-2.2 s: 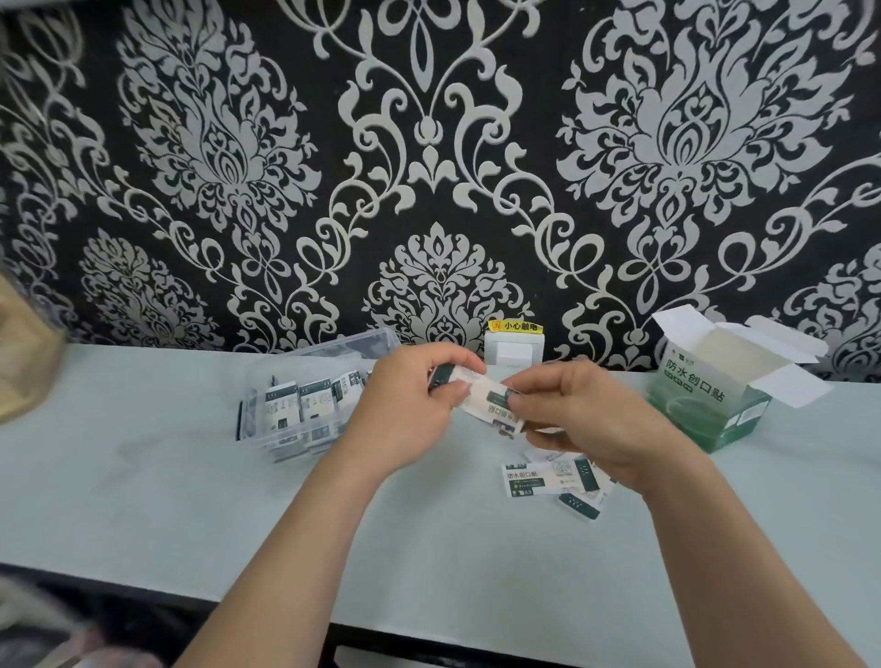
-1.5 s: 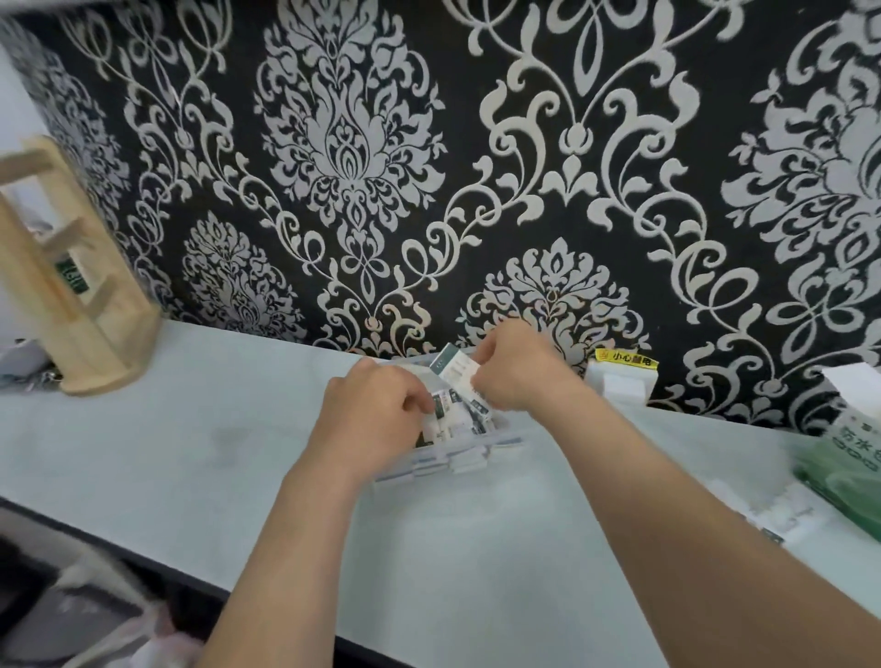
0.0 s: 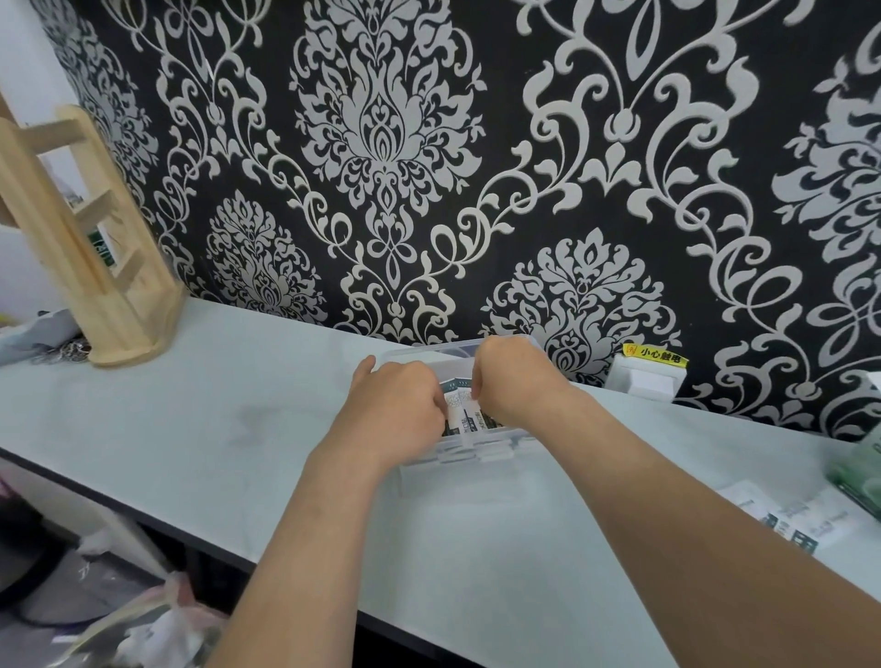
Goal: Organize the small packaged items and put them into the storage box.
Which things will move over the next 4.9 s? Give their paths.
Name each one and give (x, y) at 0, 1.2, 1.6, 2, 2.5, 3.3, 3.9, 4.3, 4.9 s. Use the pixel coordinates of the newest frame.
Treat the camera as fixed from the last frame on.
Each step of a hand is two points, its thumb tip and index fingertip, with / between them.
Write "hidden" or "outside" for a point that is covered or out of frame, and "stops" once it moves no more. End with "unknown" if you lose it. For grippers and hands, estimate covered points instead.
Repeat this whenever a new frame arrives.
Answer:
white and green bandage packet: hidden (756, 517) (789, 534) (796, 538) (813, 550) (815, 553) (756, 476) (775, 459) (768, 450)
white and green bandage packet: hidden (710, 509) (750, 506) (742, 508) (715, 507) (669, 510) (683, 510) (740, 465) (757, 457)
pair of bandage packets: (791, 523) (791, 523) (788, 598) (766, 605) stops
left hand: (415, 403)/(452, 415) (707, 530)/(706, 482) (773, 572)/(745, 517) (732, 534)/(779, 491) (719, 497)/(783, 493) (683, 514)/(720, 482) (695, 521)/(715, 468) (753, 447)/(777, 457) (744, 454)/(785, 471)
right hand: (488, 382)/(475, 384) (780, 543)/(737, 477) (808, 497)/(775, 463) (807, 584)/(768, 488) (813, 587)/(769, 500) (810, 565)/(826, 537) (776, 469)/(763, 461) (801, 459)/(773, 446) (778, 466)/(785, 427)

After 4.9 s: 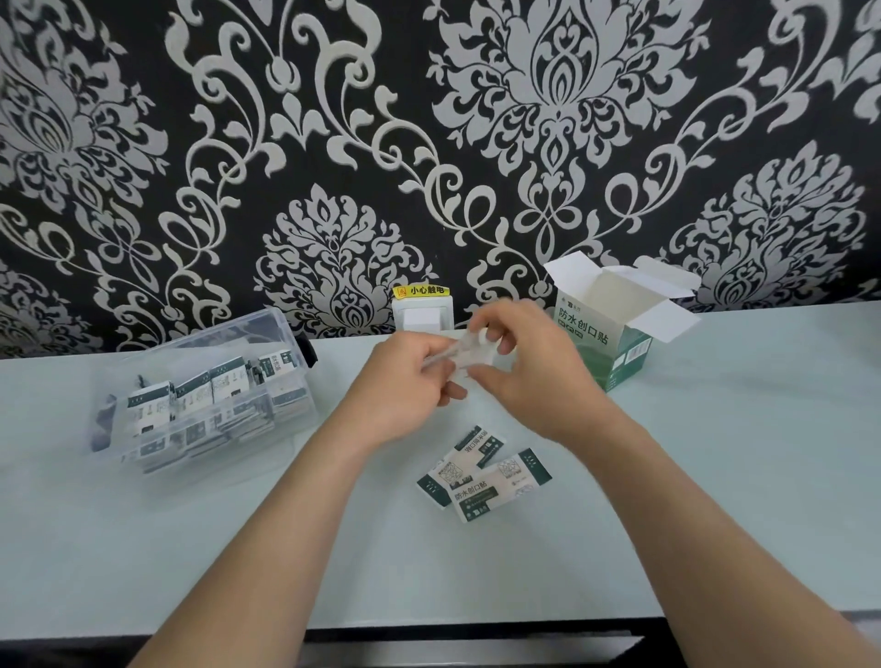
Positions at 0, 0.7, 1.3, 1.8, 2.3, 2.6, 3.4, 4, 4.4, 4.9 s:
white and green bandage packet: (461, 353) (490, 462) (496, 474) (440, 405) hidden hidden (249, 358) (274, 356) (278, 357) hidden
pair of bandage packets: (483, 477) (512, 481) (523, 493) (439, 416) hidden hidden (249, 362) hidden hidden hidden
clear plastic storage box: (207, 395) (207, 395) (207, 395) (207, 395) (207, 395) (207, 395) (207, 395) (207, 395) (201, 390) (210, 373)
left hand: (449, 361)/(479, 365) (486, 486)/(474, 426) (501, 497)/(492, 443) (411, 423)/(428, 389) (403, 430)/(430, 402) (402, 436)/(422, 409) (238, 330)/(233, 326) (255, 354)/(252, 366) (262, 358)/(270, 353) (118, 360)/(123, 329)
right hand: (468, 363)/(464, 329) (502, 503)/(471, 436) (498, 508)/(488, 466) (450, 419)/(444, 396) (427, 416)/(425, 384) (439, 431)/(422, 426) (321, 339)/(317, 305) (300, 342)/(292, 333) (285, 344)/(288, 352) (314, 337)/(328, 370)

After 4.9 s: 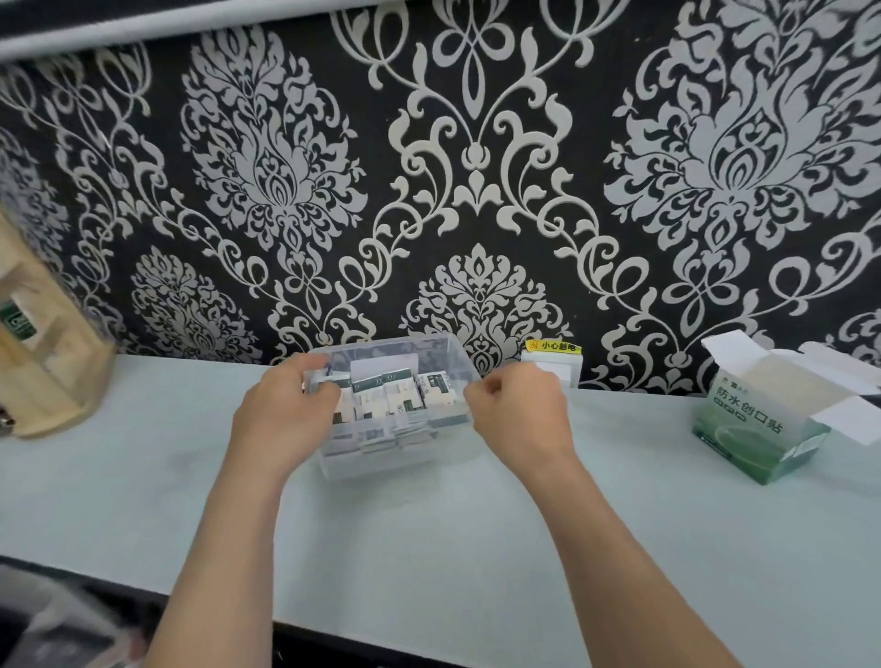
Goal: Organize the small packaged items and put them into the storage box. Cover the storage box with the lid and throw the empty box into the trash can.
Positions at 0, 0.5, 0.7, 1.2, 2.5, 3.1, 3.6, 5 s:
clear plastic storage box: (391, 402) (540, 430) (551, 426) (554, 433) (554, 433) (554, 433) (554, 433) (544, 438)
clear plastic lid with sticker: hidden (384, 427) (384, 427) (375, 435) (300, 362) (549, 379) (548, 402) (545, 412)
left hand: (325, 380)/(325, 354) (468, 398)/(467, 371) (479, 384)/(475, 370) (338, 461)/(351, 432) (229, 338)/(244, 331) (472, 385)/(456, 423) (475, 396)/(452, 431) (479, 409)/(476, 421)
right hand: (482, 383)/(496, 416) (635, 414)/(645, 442) (643, 414)/(655, 430) (399, 521)/(387, 476) (375, 392)/(371, 405) (657, 380)/(633, 392) (649, 393)/(634, 397) (626, 408)/(636, 412)

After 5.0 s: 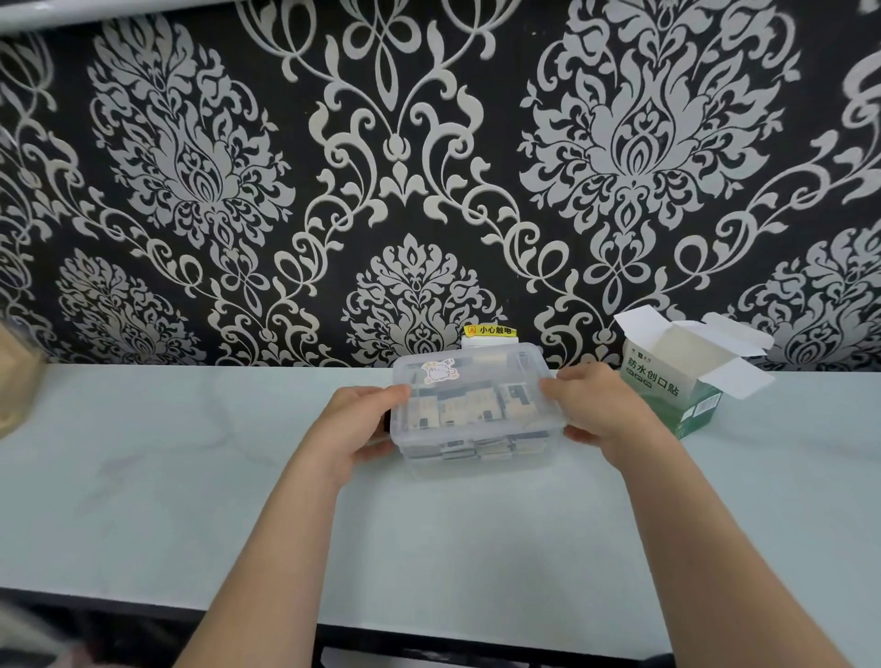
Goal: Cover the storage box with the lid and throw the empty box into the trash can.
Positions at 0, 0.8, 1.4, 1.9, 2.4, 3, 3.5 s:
clear plastic storage box: (475, 416) (470, 412) (443, 397) stops
clear plastic lid with sticker: (475, 391) (469, 389) (440, 375) stops
green and white cardboard box: (680, 372) (680, 372) (691, 377) (621, 321) (437, 302) (12, 584) outside
left hand: (410, 392)/(409, 404) (402, 377)/(394, 402) (499, 397)/(466, 357) (500, 359)/(501, 356) (400, 346)/(408, 317) outside outside
right hand: (544, 382)/(558, 385) (550, 379)/(556, 388) (591, 349)/(631, 297) (598, 368)/(596, 372) (458, 382)/(448, 326) (16, 532)/(67, 475) outside

